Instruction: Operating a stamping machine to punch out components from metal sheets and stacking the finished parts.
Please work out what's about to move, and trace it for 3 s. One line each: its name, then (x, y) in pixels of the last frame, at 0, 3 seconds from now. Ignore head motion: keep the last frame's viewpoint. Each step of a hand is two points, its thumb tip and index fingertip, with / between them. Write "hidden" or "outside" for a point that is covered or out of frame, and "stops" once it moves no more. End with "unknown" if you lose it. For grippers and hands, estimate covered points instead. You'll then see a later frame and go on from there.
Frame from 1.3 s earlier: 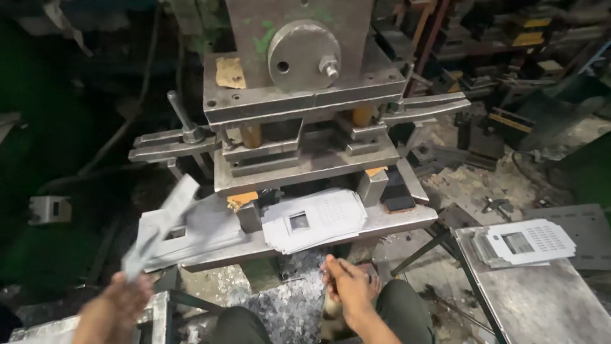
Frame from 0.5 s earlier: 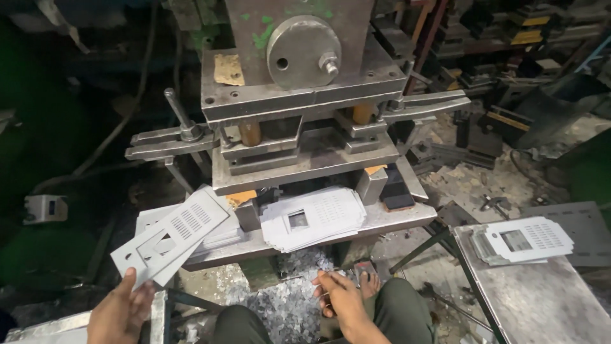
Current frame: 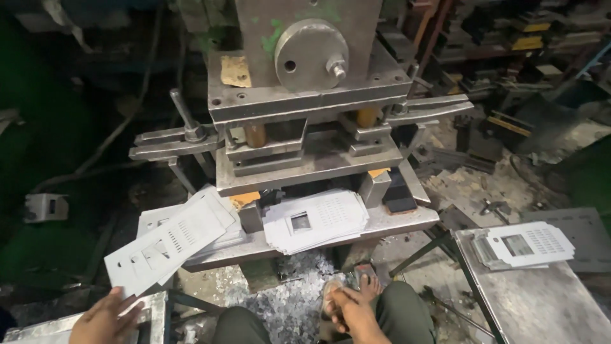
slotted metal sheet: (170, 243) (313, 220)
left hand: (114, 292)/(122, 297) (157, 281)/(169, 279)
right hand: (335, 292)/(330, 300) (337, 243)/(334, 254)

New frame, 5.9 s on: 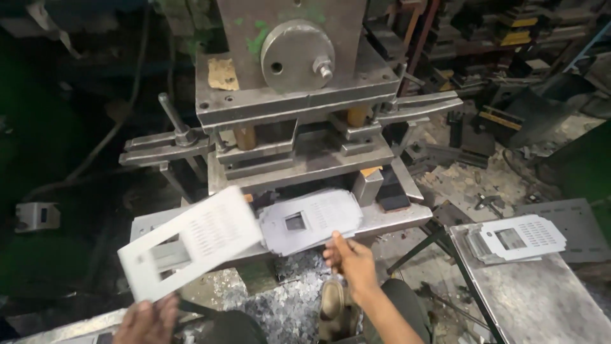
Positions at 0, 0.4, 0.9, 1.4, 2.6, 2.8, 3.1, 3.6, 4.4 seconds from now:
slotted metal sheet: (191, 244) (315, 163) (317, 134) (322, 130) (313, 177) (316, 212) (310, 218) stops
slotted metal sheet: hidden (187, 230) (187, 230) (187, 230) (173, 247) (171, 250) (299, 176) (320, 129) (325, 132)
left hand: (136, 325)/(150, 318) (261, 193)/(273, 189) (203, 303)/(216, 300) (130, 287)/(141, 292) unknown
right hand: (336, 236)/(328, 248) (319, 188)/(308, 187) (321, 143)/(313, 144) (317, 145)/(310, 144) (336, 192)/(334, 203) (338, 231)/(332, 239) (317, 215)/(309, 218) (316, 143)/(309, 150) (315, 145)/(311, 146)

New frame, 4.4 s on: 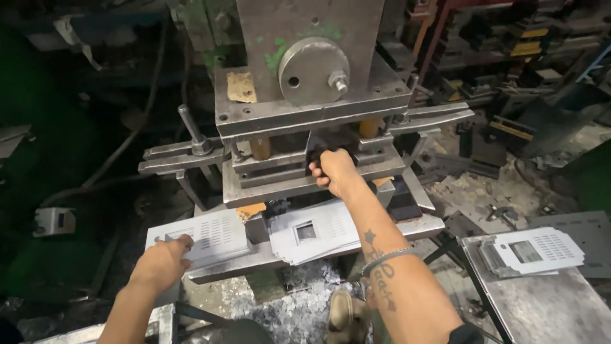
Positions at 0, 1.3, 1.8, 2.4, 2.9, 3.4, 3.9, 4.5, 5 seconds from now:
slotted metal sheet: (329, 141) (314, 230) (314, 230) (314, 230) (314, 230) (314, 230) (314, 230) (314, 230) hidden
slotted metal sheet: (197, 239) (266, 228) (323, 176) (320, 157) (327, 136) (331, 140) (331, 140) (333, 146) (327, 219)
left hand: (188, 263)/(187, 244) (265, 270)/(265, 243) (314, 213)/(318, 195) (208, 268)/(189, 237) (213, 275)/(183, 238) (206, 267)/(181, 241) (194, 269)/(182, 241) (179, 266)/(179, 253) (173, 260)/(176, 248)
right hand: (319, 154)/(316, 156) (334, 240)/(322, 247) (340, 190)/(333, 186) (337, 163)/(331, 168) (322, 150)/(315, 154) (327, 156)/(321, 151) (322, 153)/(316, 154) (323, 153)/(317, 152) (345, 234)/(340, 242)

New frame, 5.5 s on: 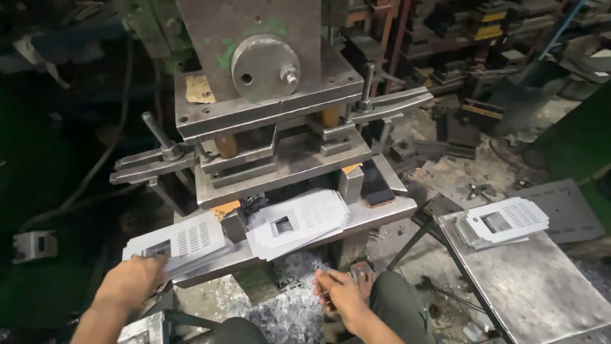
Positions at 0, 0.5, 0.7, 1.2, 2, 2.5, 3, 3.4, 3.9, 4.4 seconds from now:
slotted metal sheet: (175, 245) (187, 244) (157, 222) (174, 234) (188, 249) (275, 253) (303, 161) (311, 133) (312, 135) (310, 139)
left hand: (155, 276)/(160, 264) (169, 289)/(160, 274) (157, 269)/(149, 253) (174, 272)/(166, 248) (187, 298)/(185, 287) (261, 303)/(250, 269) (224, 267)/(194, 231) (221, 277)/(194, 235) (220, 277)/(196, 235) (215, 271)/(198, 238)
right hand: (320, 272)/(317, 284) (295, 299)/(293, 307) (303, 307)/(302, 317) (307, 317)/(305, 326) (295, 324)/(294, 323) (284, 260)/(277, 260) (310, 160)/(305, 165) (304, 146)/(298, 152) (310, 151)/(304, 150) (311, 150)/(306, 148)

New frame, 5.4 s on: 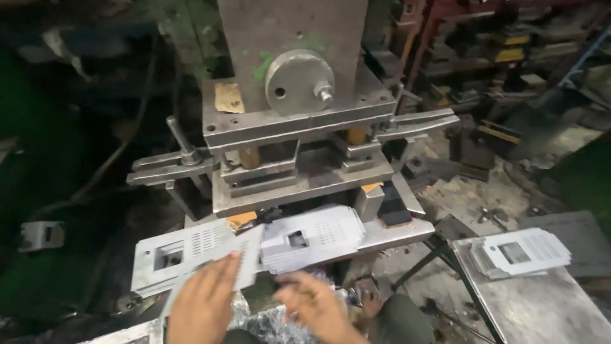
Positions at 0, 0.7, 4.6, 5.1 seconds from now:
slotted metal sheet: (218, 268) (301, 199) (304, 239) (304, 239)
slotted metal sheet: (183, 250) (183, 250) (315, 158) (300, 168)
left hand: (223, 291)/(234, 254) (229, 294)/(191, 246) unknown
right hand: (288, 290)/(281, 281) (349, 200)/(337, 203) (308, 169)/(300, 169) (313, 172)/(311, 179)

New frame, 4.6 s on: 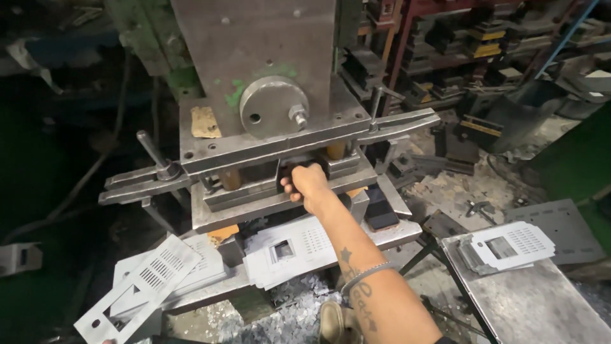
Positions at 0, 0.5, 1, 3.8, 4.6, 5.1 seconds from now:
slotted metal sheet: (302, 161) (286, 172) (323, 233) hidden hidden hidden
slotted metal sheet: hidden hidden (235, 257) (288, 249) stops
slotted metal sheet: hidden (161, 266) (161, 266) (229, 253) (301, 150) (302, 154)
right hand: (295, 173)/(287, 173) (299, 175)/(297, 182) (317, 258)/(312, 270) (313, 263)/(307, 271) (300, 162)/(292, 165) (295, 167)/(289, 169)

